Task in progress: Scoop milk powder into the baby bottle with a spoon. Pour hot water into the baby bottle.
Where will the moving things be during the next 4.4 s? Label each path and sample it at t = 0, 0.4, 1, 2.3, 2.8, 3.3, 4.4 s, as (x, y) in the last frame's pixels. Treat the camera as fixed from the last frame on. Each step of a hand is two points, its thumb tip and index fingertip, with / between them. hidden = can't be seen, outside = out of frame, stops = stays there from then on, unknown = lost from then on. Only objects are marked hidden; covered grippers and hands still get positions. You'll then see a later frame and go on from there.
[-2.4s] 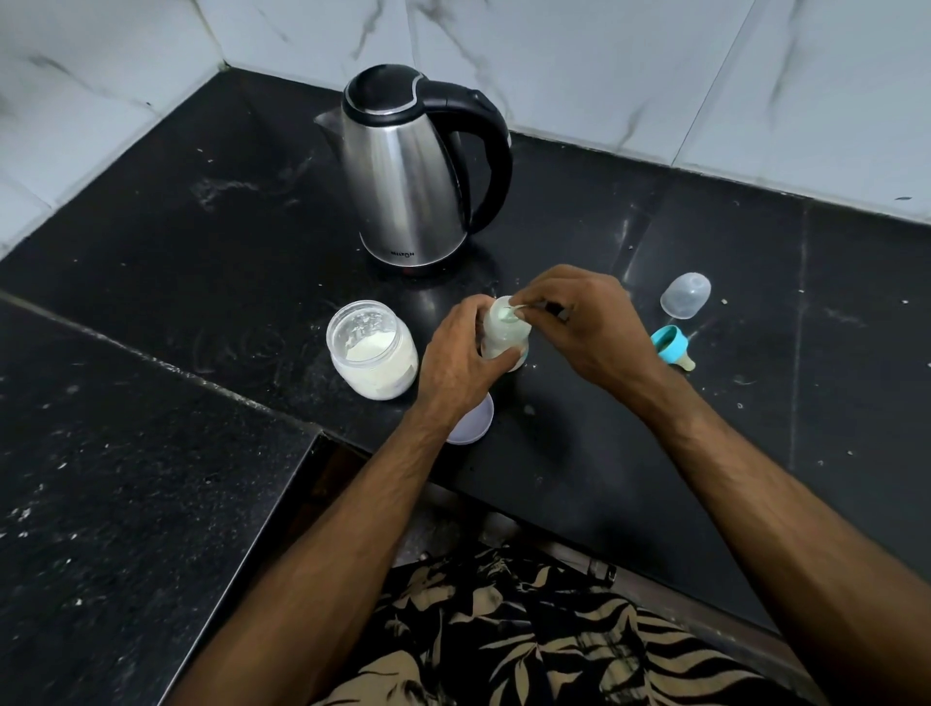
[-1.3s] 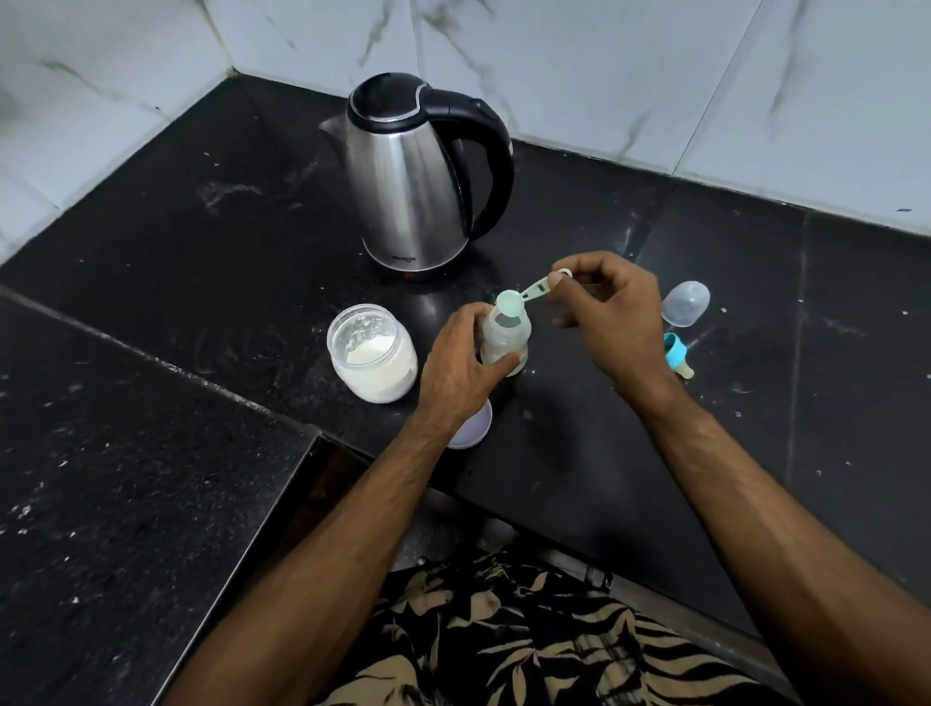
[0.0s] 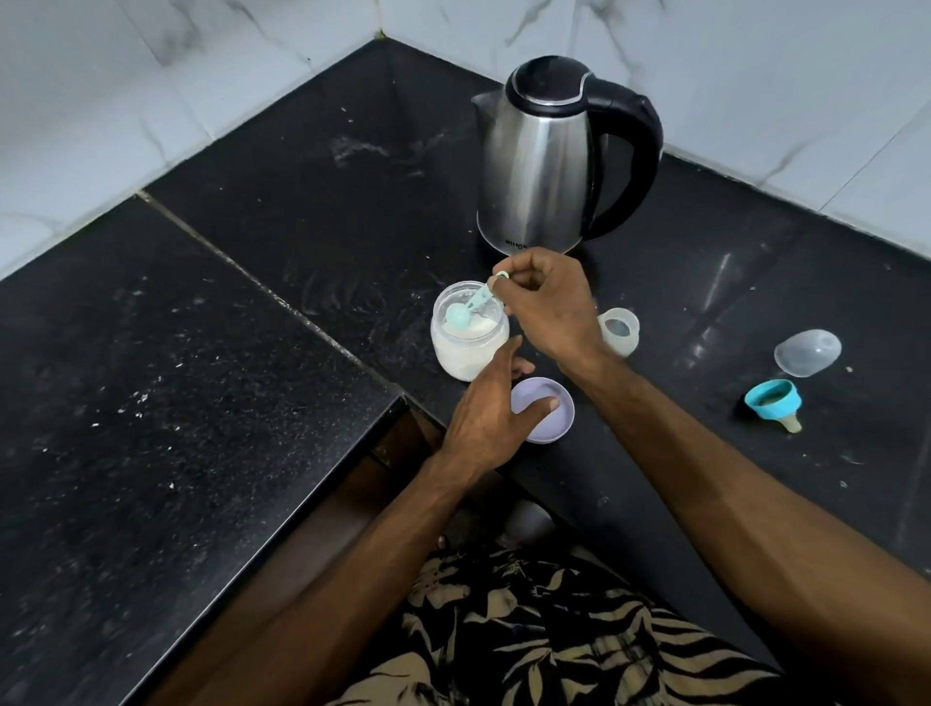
mint green measuring scoop: (473, 303) (467, 314) (463, 336) (478, 327) stops
steel electric kettle: (547, 160) (547, 160) (547, 160) (547, 160) (550, 165) (579, 181) (742, 222)
clear baby bottle: (617, 333) (617, 333) (617, 333) (617, 322) (609, 305) (606, 307) (595, 296)
left hand: (558, 393)/(524, 343) (544, 393)/(520, 350) (539, 392)/(521, 356) (633, 348)/(615, 308) (623, 333)/(608, 294) (617, 335)/(604, 291) (618, 319)/(593, 275)
right hand: (496, 279)/(494, 275) (485, 288)/(487, 282) (474, 295)/(471, 296) (652, 158)/(661, 167) (616, 97)/(626, 162) (660, 94)/(676, 164) (811, 96)/(857, 149)

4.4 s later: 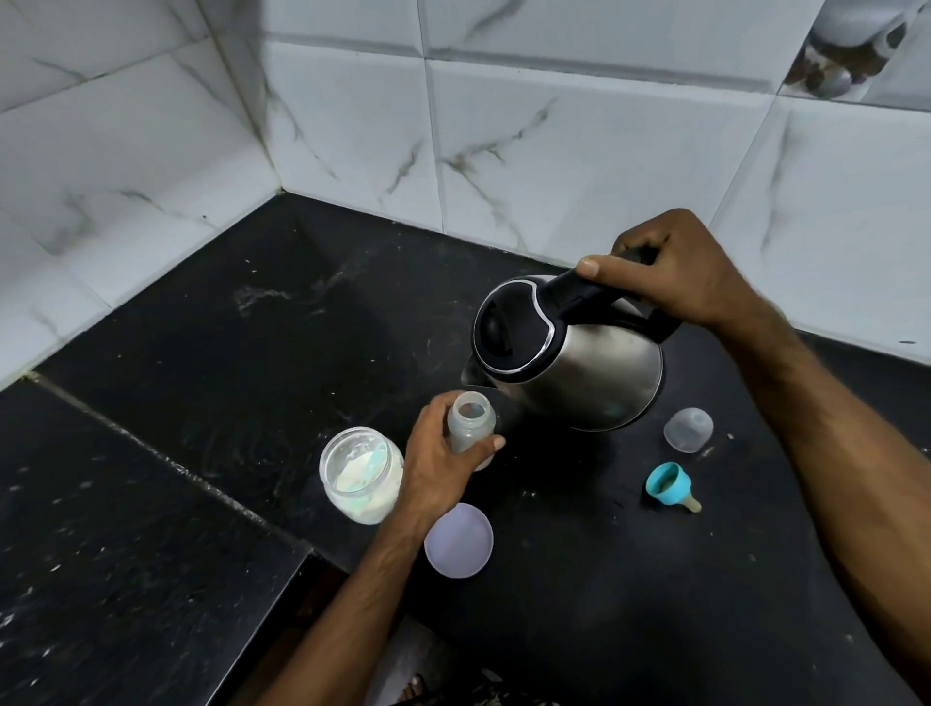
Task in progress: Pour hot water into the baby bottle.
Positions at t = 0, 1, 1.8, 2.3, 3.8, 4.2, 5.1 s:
steel electric kettle: (570, 352) (613, 356) (637, 356) (635, 358) (632, 358) stops
clear baby bottle: (471, 428) (498, 423) (514, 418) (515, 419) (508, 419) (506, 422) (502, 425)
left hand: (503, 440)/(474, 400) (525, 437)/(493, 394) (539, 435)/(509, 391) (541, 435)/(512, 390) (534, 435)/(504, 390) (530, 439)/(503, 395) (525, 444)/(499, 400)
right hand: (575, 265)/(642, 282) (579, 278)/(665, 278) (591, 279)/(683, 279) (585, 284)/(682, 279) (576, 285)/(680, 273) stops

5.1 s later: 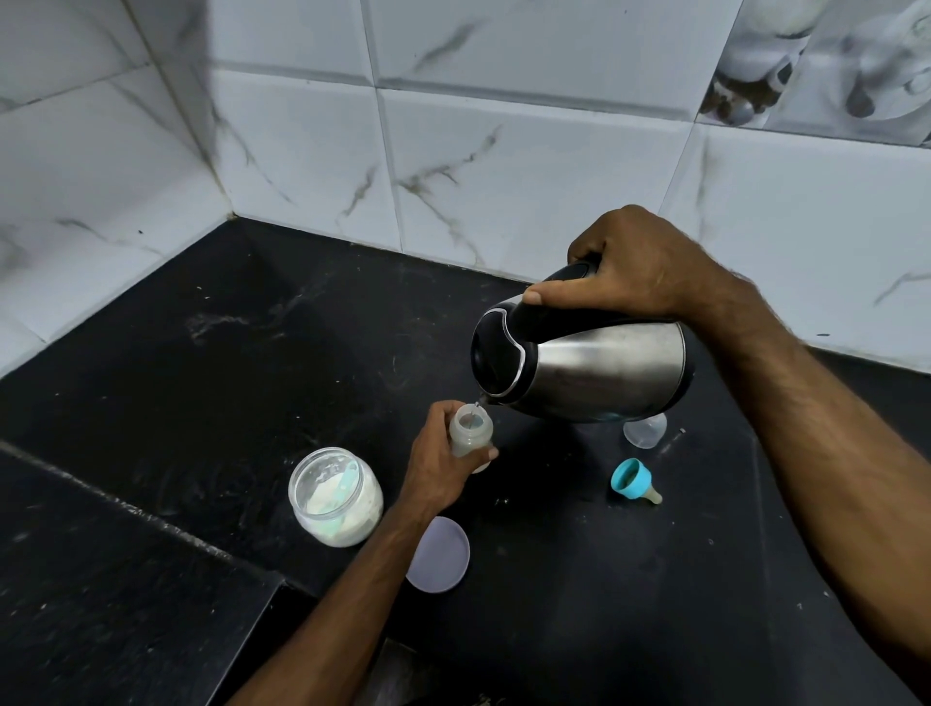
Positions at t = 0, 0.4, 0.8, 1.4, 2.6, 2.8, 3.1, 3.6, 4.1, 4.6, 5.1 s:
right hand: (528, 294)/(619, 279) (526, 296)/(616, 283) (524, 296)/(615, 282) (527, 294)/(616, 278) (523, 295)/(610, 280) (523, 297)/(609, 283) (525, 295)/(615, 279) (523, 296)/(607, 283) stops

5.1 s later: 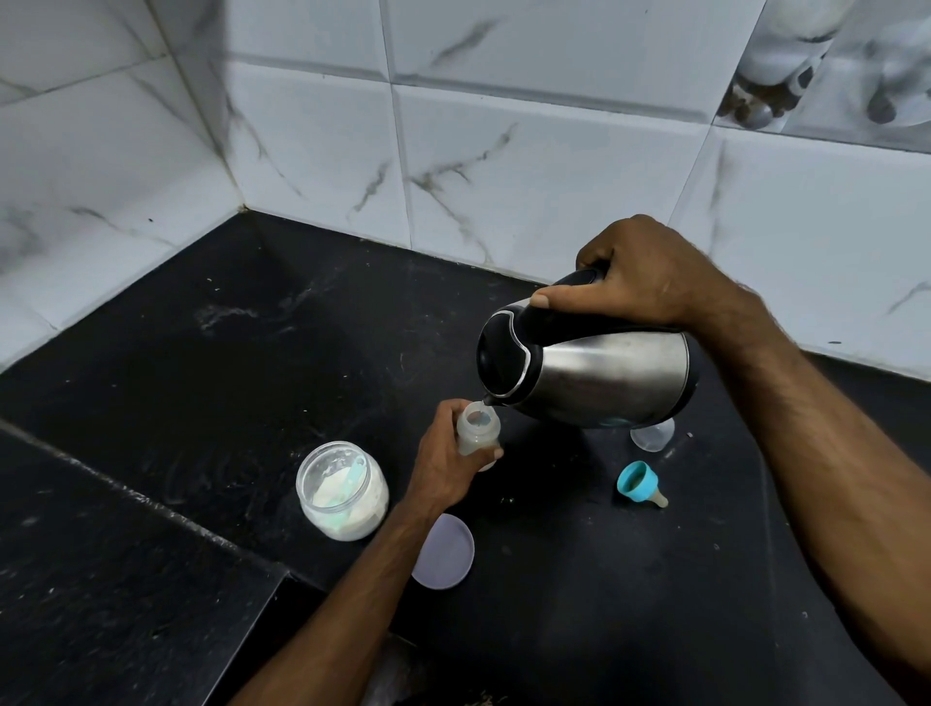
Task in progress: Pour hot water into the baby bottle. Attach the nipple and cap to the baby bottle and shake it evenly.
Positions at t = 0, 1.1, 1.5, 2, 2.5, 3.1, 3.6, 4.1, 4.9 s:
steel electric kettle: (586, 364) (485, 326) (455, 328) (444, 343) (446, 346) stops
clear baby bottle: (479, 434) (478, 439) (479, 440) (479, 442) (479, 441) (501, 451) (550, 485) (551, 485) (546, 492)
bottle nipple with teal ring: (640, 483) (640, 483) (640, 483) (640, 483) (640, 483) (640, 483) (647, 492) (620, 471) (571, 491)
left hand: (500, 450)/(474, 410) (502, 456)/(476, 415) (500, 458)/(476, 417) (499, 459)/(476, 417) (500, 459)/(475, 416) (521, 470)/(504, 425) (569, 510)/(558, 458) stops
right hand: (538, 295)/(617, 290) (543, 237)/(576, 301) (525, 255)/(538, 313) (509, 272)/(523, 332) (515, 281)/(518, 337) (593, 406)/(603, 399) (620, 503)/(630, 458) (596, 483)/(602, 433) (551, 491)/(546, 451)

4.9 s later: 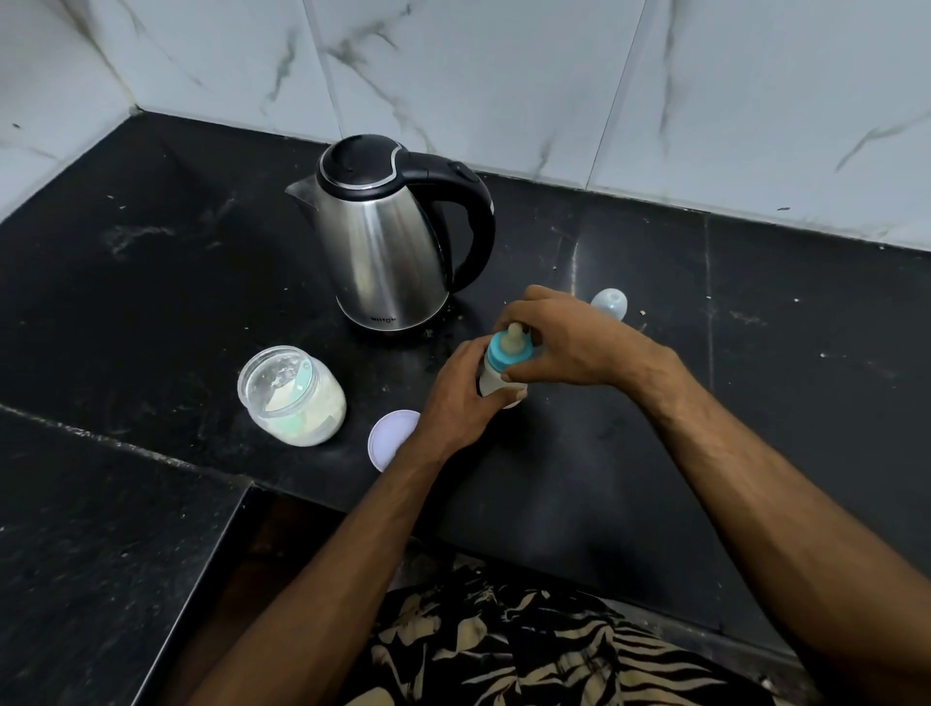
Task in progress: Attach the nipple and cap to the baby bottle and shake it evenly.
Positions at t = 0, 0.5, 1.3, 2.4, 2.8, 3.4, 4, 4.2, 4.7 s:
right hand: (504, 371)/(497, 333) (485, 374)/(519, 337) (506, 367)/(506, 325) (502, 358)/(526, 327) (497, 377)/(523, 336) (506, 381)/(517, 340) (501, 373)/(512, 310) (499, 371)/(511, 329) (497, 367)/(516, 329)

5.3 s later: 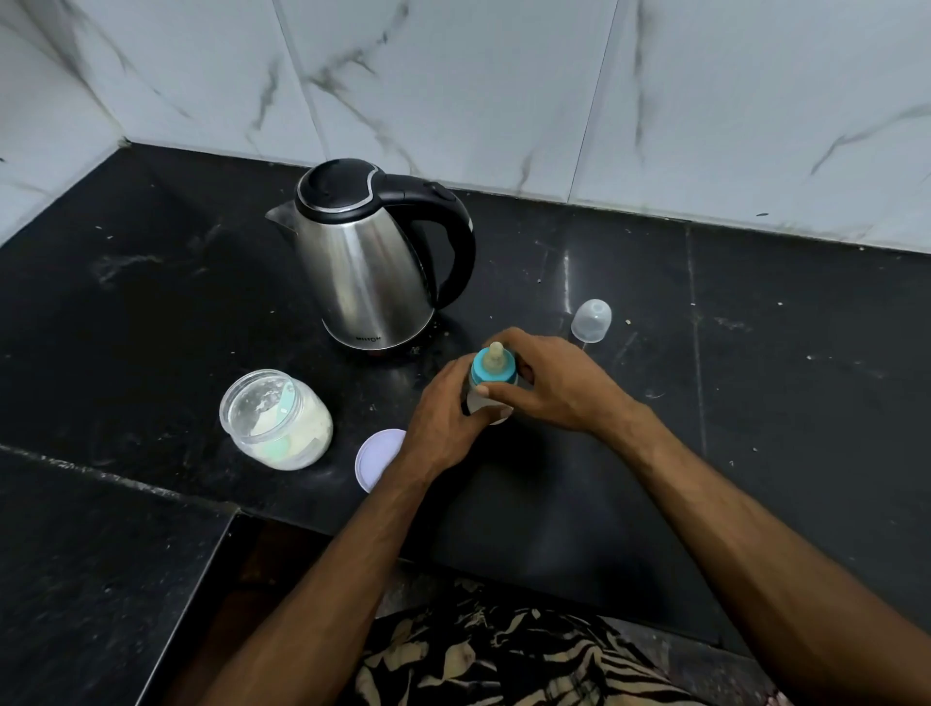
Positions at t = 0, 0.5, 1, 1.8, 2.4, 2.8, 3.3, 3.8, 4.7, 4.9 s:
bottle nipple with teal ring: (493, 365) (493, 366) (491, 368) (491, 369) (491, 370) (486, 374) (491, 371) (488, 375) (493, 369) (509, 340)
clear dome bottle cap: (591, 322) (591, 322) (591, 322) (593, 316) (584, 306) (509, 336) (490, 358) (487, 361) (493, 357) (513, 323)
left hand: (510, 405)/(494, 357) (503, 402)/(488, 355) (498, 402)/(487, 357) (503, 410)/(488, 357) (505, 409)/(490, 356) (505, 407)/(493, 365) (500, 398)/(489, 361) (488, 399)/(488, 360) (467, 409)/(454, 368) (434, 410)/(422, 386)
right hand: (478, 385)/(488, 343) (473, 384)/(492, 347) (473, 381)/(491, 343) (569, 314)/(589, 293) (565, 316)/(599, 280) (492, 362)/(515, 305) (479, 386)/(492, 326) (469, 398)/(494, 332) (472, 398)/(500, 317) (487, 369)/(532, 284)

